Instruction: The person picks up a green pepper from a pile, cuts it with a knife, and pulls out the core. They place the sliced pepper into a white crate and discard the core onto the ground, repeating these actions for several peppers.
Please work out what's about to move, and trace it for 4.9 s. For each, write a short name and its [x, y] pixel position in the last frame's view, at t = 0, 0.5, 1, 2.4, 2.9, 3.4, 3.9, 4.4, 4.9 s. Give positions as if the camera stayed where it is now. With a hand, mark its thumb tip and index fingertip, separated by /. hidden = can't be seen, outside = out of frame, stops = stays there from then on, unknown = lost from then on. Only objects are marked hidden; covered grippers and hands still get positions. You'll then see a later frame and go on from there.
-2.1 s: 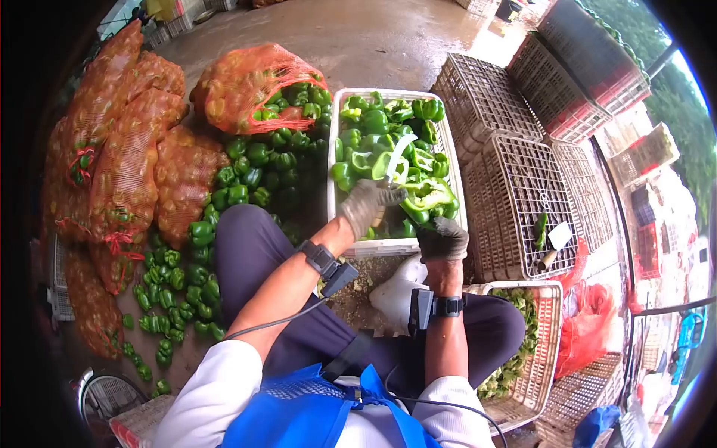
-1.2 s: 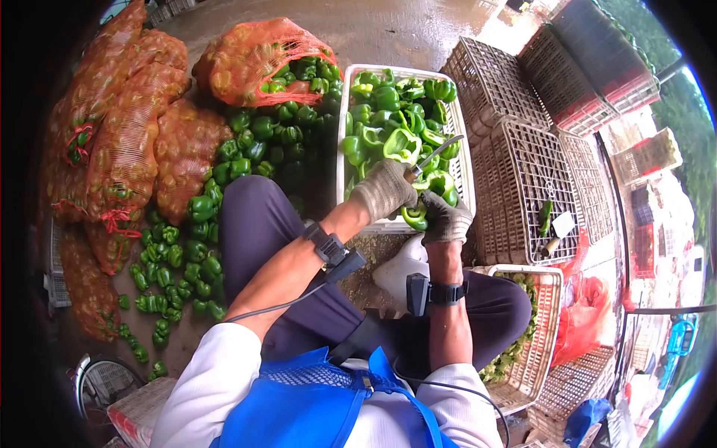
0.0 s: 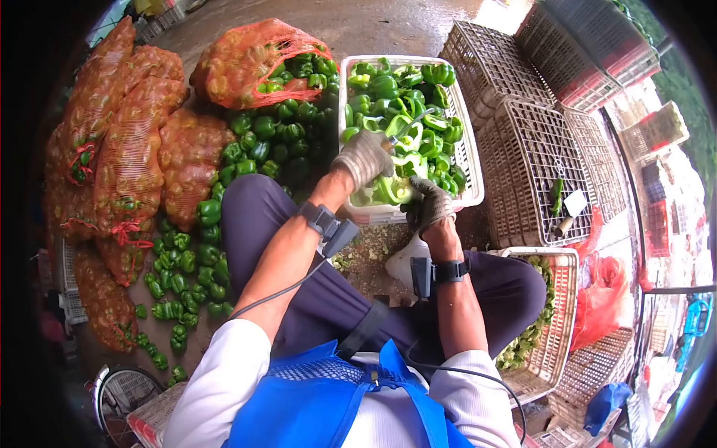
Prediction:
curved knife: [404, 128] [395, 119] [415, 188] [402, 197] [396, 134] [394, 157] [377, 128] [364, 120] [368, 120]
green bell pepper: [394, 188] [405, 190] [433, 175] [438, 172] [395, 193] [404, 181] [399, 173] stops
left hand: [389, 167]/[389, 153] [396, 161]/[389, 157] [400, 213]/[386, 203] [399, 218]/[386, 206] [400, 175]/[389, 167] [388, 174]/[383, 162] [388, 174]/[373, 162] [380, 166]/[364, 156] [382, 171]/[366, 159]
right hand: [416, 178]/[412, 190] [427, 178]/[411, 167] [454, 172]/[445, 161] [443, 176]/[448, 169] [408, 181]/[417, 168] [400, 184]/[398, 192] [413, 185]/[415, 185] [408, 180]/[398, 188] [389, 199]/[393, 200]

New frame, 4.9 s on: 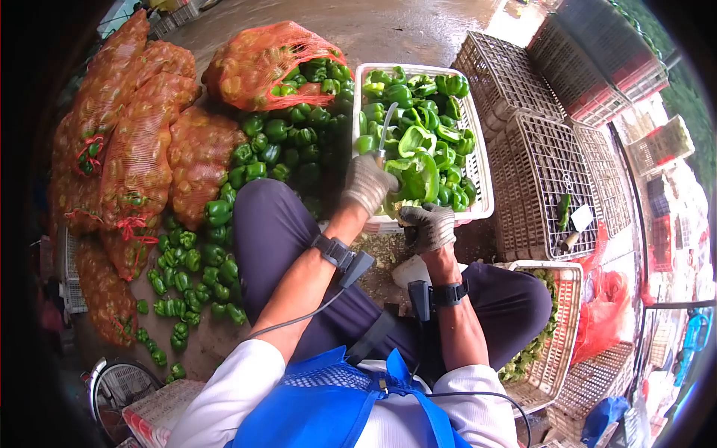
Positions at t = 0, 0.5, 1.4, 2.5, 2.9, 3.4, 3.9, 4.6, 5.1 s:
curved knife: [384, 130] [374, 129] hidden [397, 167] [431, 180] [404, 156] [327, 98] [304, 148] hidden
green bell pepper: [413, 179] [404, 172] [398, 89] [389, 109] stops
pale pepper core: [401, 206] [404, 202] [463, 182] [432, 199] [436, 198] [435, 187] [572, 204] hidden hidden
left hand: [396, 181]/[381, 168] [393, 180]/[378, 171] [399, 86]/[390, 75] [402, 193]/[393, 171] [398, 191]/[395, 185] [396, 175]/[391, 162] [335, 120]/[320, 111] [299, 168]/[291, 166] [307, 165]/[301, 166]
right hand: [403, 210]/[406, 211] [399, 218]/[408, 192] [458, 189]/[467, 176] [438, 196]/[434, 179] [453, 188]/[445, 185] [446, 194]/[440, 181] [573, 218]/[571, 205] [542, 202]/[544, 196] [423, 174]/[424, 173]

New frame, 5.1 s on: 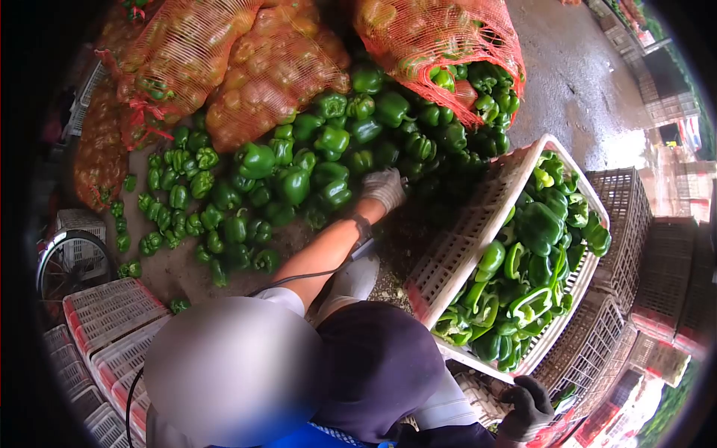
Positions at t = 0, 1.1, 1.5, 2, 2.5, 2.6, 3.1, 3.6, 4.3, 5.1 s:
curved knife: hidden hidden [403, 163] [522, 206] [566, 424] [571, 423] [557, 376] [575, 363] [599, 344] [600, 376]
green bell pepper: hidden hidden [408, 219] [481, 297] [581, 434] [584, 436] [571, 383] [536, 350] [566, 379] [564, 407]
left hand: [402, 188]/[394, 180] [401, 206]/[394, 197] [405, 203]/[392, 201] [450, 284]/[429, 239] [520, 437]/[530, 425] [526, 435]/[535, 425] [526, 382]/[527, 372] [527, 342]/[521, 336] [560, 382]/[563, 367] [556, 416]/[566, 398]
right hand: [518, 393]/[519, 383] [394, 236]/[420, 227] [390, 235]/[425, 213] [507, 334]/[492, 279] outside/[590, 422] outside/[591, 423] [567, 402]/[571, 379] [549, 355]/[547, 344] [556, 387]/[557, 371] [554, 418]/[586, 384]

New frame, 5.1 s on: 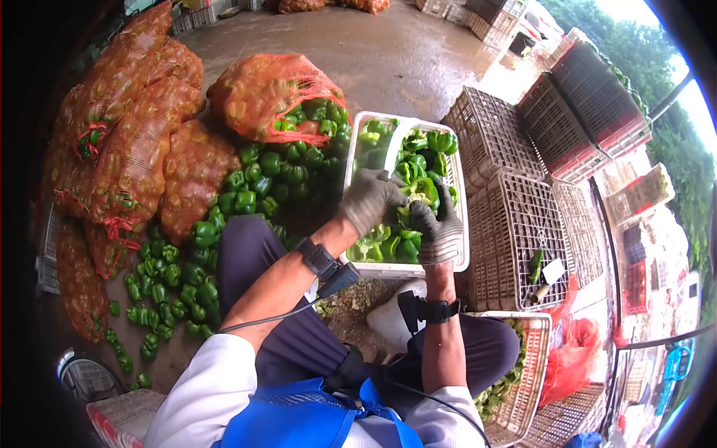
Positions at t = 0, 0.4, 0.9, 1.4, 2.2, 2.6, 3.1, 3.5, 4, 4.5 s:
curved knife: [393, 152] [417, 173] [401, 164] [406, 191] [412, 231] [391, 182] [380, 177] [367, 178] [359, 176] [353, 180]
green bell pepper: [419, 196] [423, 209] [406, 222] [431, 215] [431, 214] [408, 207] [397, 210] [408, 210] [428, 216] [453, 179]
left hand: [405, 196]/[406, 187] [415, 215]/[415, 203] [399, 207]/[402, 197] [390, 249]/[381, 238] [381, 244]/[378, 237] [408, 216]/[397, 218] [383, 220]/[381, 207] [390, 214]/[387, 198] [380, 203]/[386, 196] [372, 202]/[375, 201]
right hand: [414, 204]/[434, 181] [421, 206]/[438, 199] [433, 206]/[414, 201] [461, 210]/[440, 196] [455, 212]/[445, 200] [408, 219]/[431, 198] [389, 227]/[411, 199] [418, 227]/[424, 198] [438, 223]/[432, 212] [455, 179]/[465, 173]

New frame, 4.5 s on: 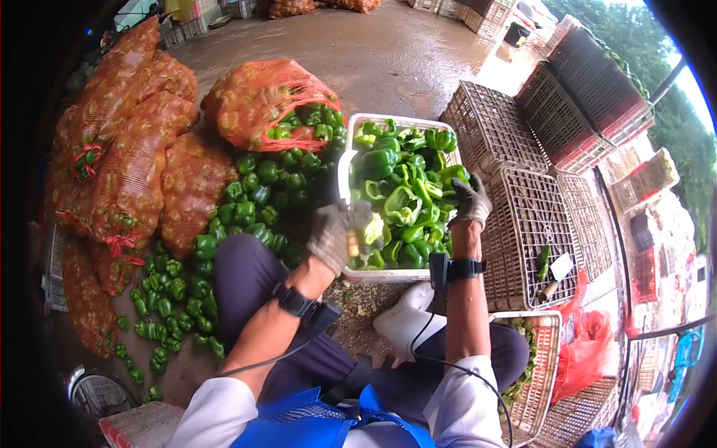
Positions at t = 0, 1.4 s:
curved knife: [344, 188] [377, 216]
pale pepper core: [371, 228] [402, 255]
left hand: [365, 211]/[369, 209] [387, 237]/[395, 241]
right hand: [454, 179]/[464, 171] [407, 270]/[407, 249]

